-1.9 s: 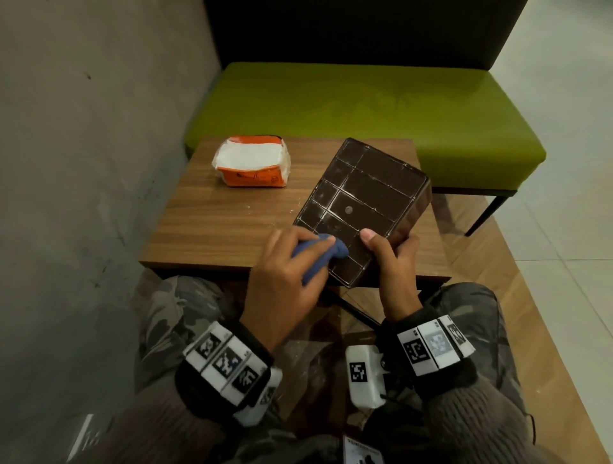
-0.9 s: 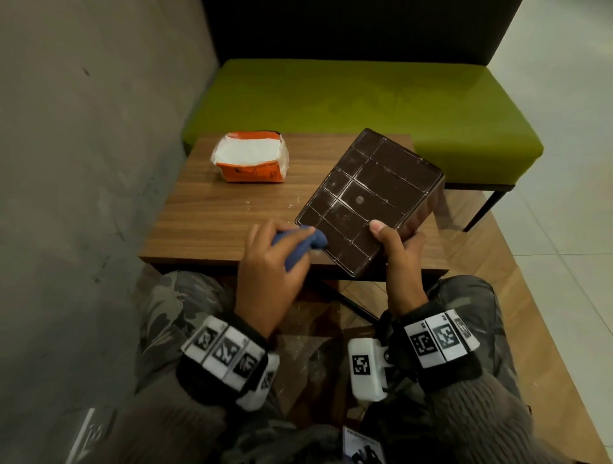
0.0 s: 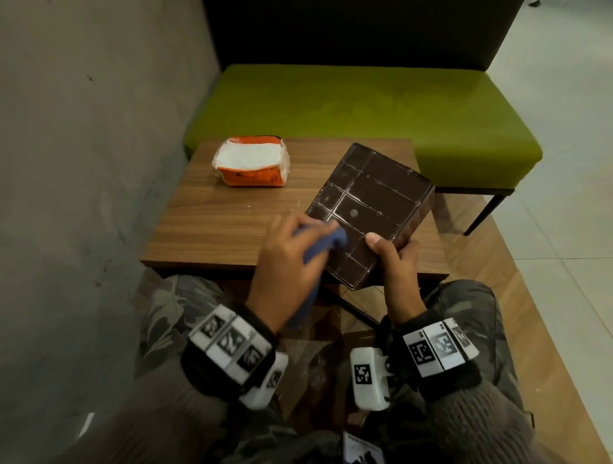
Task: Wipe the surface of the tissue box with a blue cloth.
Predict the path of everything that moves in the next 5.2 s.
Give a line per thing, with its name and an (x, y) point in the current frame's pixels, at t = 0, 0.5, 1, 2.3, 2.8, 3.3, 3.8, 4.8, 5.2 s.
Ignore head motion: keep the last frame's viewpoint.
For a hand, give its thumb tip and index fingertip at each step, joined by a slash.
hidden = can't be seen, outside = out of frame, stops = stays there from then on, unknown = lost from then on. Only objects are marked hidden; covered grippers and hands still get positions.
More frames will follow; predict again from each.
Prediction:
brown tissue box body: (372, 220) (362, 227) (361, 224) (348, 230) (331, 201) (357, 228) (351, 239) (350, 238) (346, 244)
brown tissue box lid: (365, 214) (350, 221) (350, 218) (345, 224) (323, 193) (351, 223) (343, 234) (337, 234) (332, 241)
blue cloth: (318, 251) (326, 245) (320, 236) (287, 282) (313, 291) (259, 208) (317, 250) (307, 265) (288, 257)
left hand: (325, 246)/(334, 221) (333, 243)/(338, 222) (326, 237)/(330, 216) (297, 219)/(295, 219) (309, 224)/(309, 227) (258, 183)/(220, 162) (332, 244)/(311, 212) (319, 251)/(313, 246) (300, 239)/(293, 237)
right hand: (369, 237)/(387, 224) (357, 243)/(381, 225) (357, 239)/(379, 225) (374, 234)/(366, 219) (341, 245)/(364, 217) (371, 244)/(386, 229) (363, 251)/(384, 229) (361, 248)/(391, 220) (356, 259)/(386, 227)

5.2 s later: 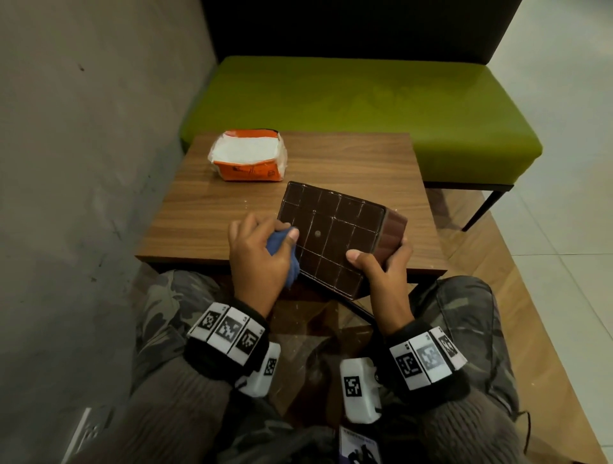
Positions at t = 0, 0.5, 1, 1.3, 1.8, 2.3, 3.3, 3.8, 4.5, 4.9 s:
brown tissue box body: (343, 240) (342, 230) (346, 236) (350, 237) (352, 225) (334, 244) (349, 244) (355, 210) (343, 235) (340, 236)
brown tissue box lid: (329, 236) (335, 226) (336, 234) (346, 235) (343, 219) (308, 227) (326, 248) (340, 203) (335, 233) (328, 232)
blue cloth: (284, 253) (322, 262) (320, 233) (302, 233) (322, 248) (365, 223) (314, 200) (340, 238) (274, 213) (337, 234)
left hand: (296, 235)/(289, 233) (338, 263)/(331, 245) (330, 247)/(316, 197) (309, 245)/(299, 201) (333, 254)/(314, 219) (360, 237)/(366, 190) (322, 206)/(316, 175) (348, 248)/(336, 207) (281, 203)/(272, 190) (323, 253)/(349, 213)
right hand: (352, 255)/(384, 223) (362, 245)/(383, 221) (366, 242)/(383, 216) (379, 240)/(385, 222) (370, 231)/(395, 228) (349, 247)/(377, 224) (344, 251)/(386, 211) (364, 224)/(394, 221) (359, 264)/(376, 234) (360, 250)/(373, 218)

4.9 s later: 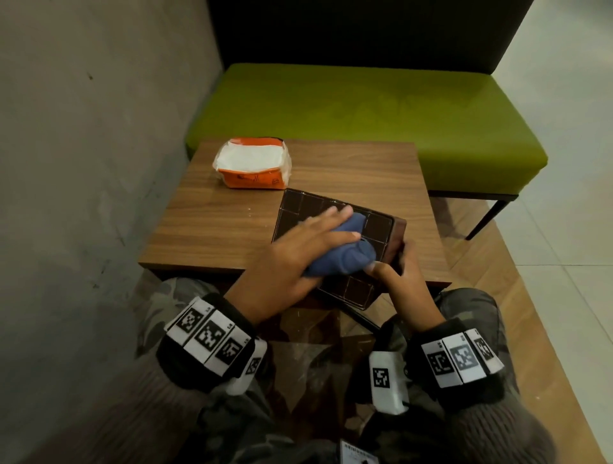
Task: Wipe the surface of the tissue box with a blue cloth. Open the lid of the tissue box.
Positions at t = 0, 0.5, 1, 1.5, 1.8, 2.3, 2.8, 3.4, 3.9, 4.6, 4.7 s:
brown tissue box body: (345, 249) (359, 240) (367, 228) (371, 223) (371, 223) (371, 223) (371, 223) (361, 219) (348, 238) (350, 245) (349, 244)
brown tissue box lid: (332, 245) (354, 234) (368, 211) (373, 210) (373, 210) (373, 210) (373, 210) (362, 201) (346, 224) (347, 230) (346, 230)
blue cloth: (343, 251) (326, 283) (257, 267) (269, 270) (269, 281) (269, 260) (212, 223) (216, 221) (237, 223) stops
left hand: (328, 266)/(355, 228) (320, 304)/(339, 264) (262, 255)/(258, 241) (272, 261)/(269, 247) (272, 269)/(274, 253) (228, 279)/(243, 265) (187, 213)/(187, 215) (252, 235)/(232, 203) (328, 269)/(323, 190) (321, 268)/(331, 200) (321, 268)/(331, 200)
right hand: (365, 264)/(378, 231) (383, 250)/(390, 236) (404, 216)/(395, 223) (346, 220)/(354, 203) (282, 256)/(291, 261) (300, 222)/(305, 228) (249, 228)/(265, 207) (326, 229)/(351, 169) (355, 262)/(362, 196) (362, 266)/(355, 200) (362, 265)/(355, 200)

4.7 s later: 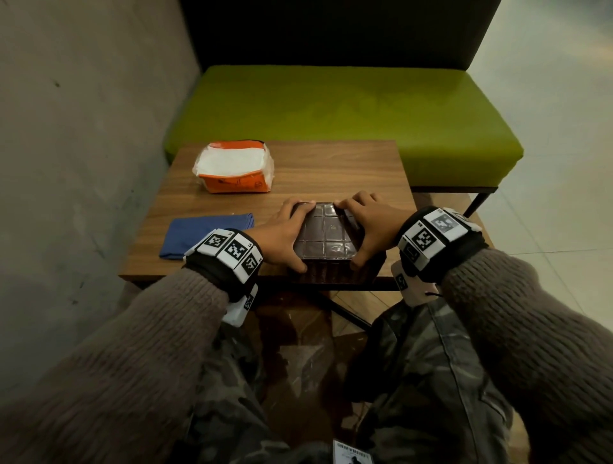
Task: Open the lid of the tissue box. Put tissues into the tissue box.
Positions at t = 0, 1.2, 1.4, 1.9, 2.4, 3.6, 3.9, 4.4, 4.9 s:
brown tissue box body: (333, 245) (336, 240) (332, 239) (331, 212) stops
brown tissue box lid: (329, 231) (268, 109) (287, 142) (326, 170) stops
stack of white tissues: hidden hidden hidden hidden hidden (244, 161) (248, 158) (221, 116) (302, 218)
left hand: (307, 270)/(314, 201) (237, 133)/(228, 139) (262, 145)/(253, 147) (298, 184)/(294, 184) (238, 149)/(242, 149) (248, 174)/(246, 168) (249, 157)/(245, 156) (217, 107)/(212, 103) (290, 204)/(299, 212)
right hand: (348, 265)/(338, 200) (348, 250)/(361, 207) (347, 268)/(351, 256) (355, 256)/(360, 250) (349, 248)/(354, 240) (348, 248)/(354, 238) (347, 247)/(354, 238) (345, 242)/(351, 233) (313, 196)/(306, 199)

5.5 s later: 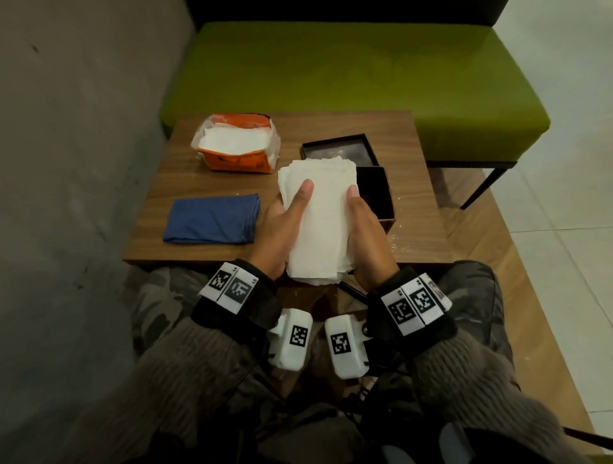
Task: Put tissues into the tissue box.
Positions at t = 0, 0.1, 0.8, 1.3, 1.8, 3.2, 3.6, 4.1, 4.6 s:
stack of white tissues: (318, 220) (321, 219) (343, 193) (333, 216) (343, 175) (342, 203) (337, 208) stops
left hand: (312, 180)/(315, 187) (318, 180)/(316, 179) (313, 217)/(307, 195) (294, 202)/(295, 184) (312, 174)/(304, 156) (320, 204)/(315, 212) (231, 137)/(234, 137) (240, 157)/(250, 142) (244, 143)/(246, 143)
right hand: (346, 187)/(326, 188) (334, 185)/(322, 184) (348, 202)/(351, 183) (364, 208)/(368, 186) (383, 167)/(393, 144) (334, 225)/(339, 227) (334, 220)/(344, 232) stops

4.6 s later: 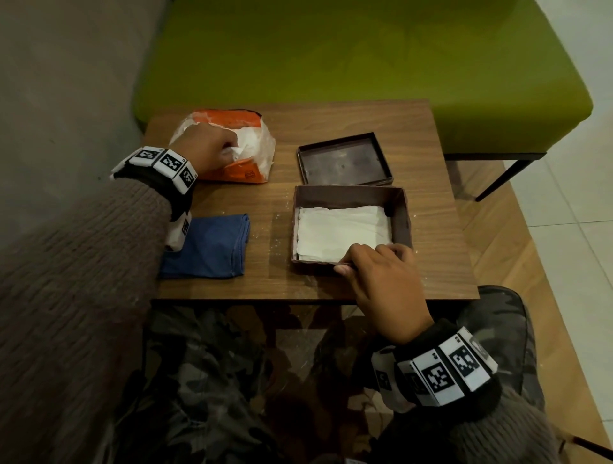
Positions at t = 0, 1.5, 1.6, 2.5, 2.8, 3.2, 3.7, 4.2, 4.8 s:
orange tissue pack: (226, 147) (225, 153) (219, 150) (215, 167) stops
stack of white tissues: (237, 142) (239, 147) (232, 143) (221, 119) (273, 207) (334, 281) (342, 306) (334, 313) (330, 345)
left hand: (228, 152)/(232, 150) (225, 153)/(229, 146) (219, 145)/(225, 132) (213, 104)/(212, 89) (248, 205)/(259, 188) (301, 241)/(335, 232) (347, 281)/(341, 253) (361, 319)/(340, 263) (346, 354)/(342, 307)
right hand: (339, 262)/(350, 268) (340, 260)/(352, 268) (340, 261)/(352, 268) (338, 263)/(349, 269) (354, 242)/(346, 215) (350, 233)/(330, 234) (366, 260)/(345, 243) (360, 274)/(348, 246) (348, 318)/(351, 295)

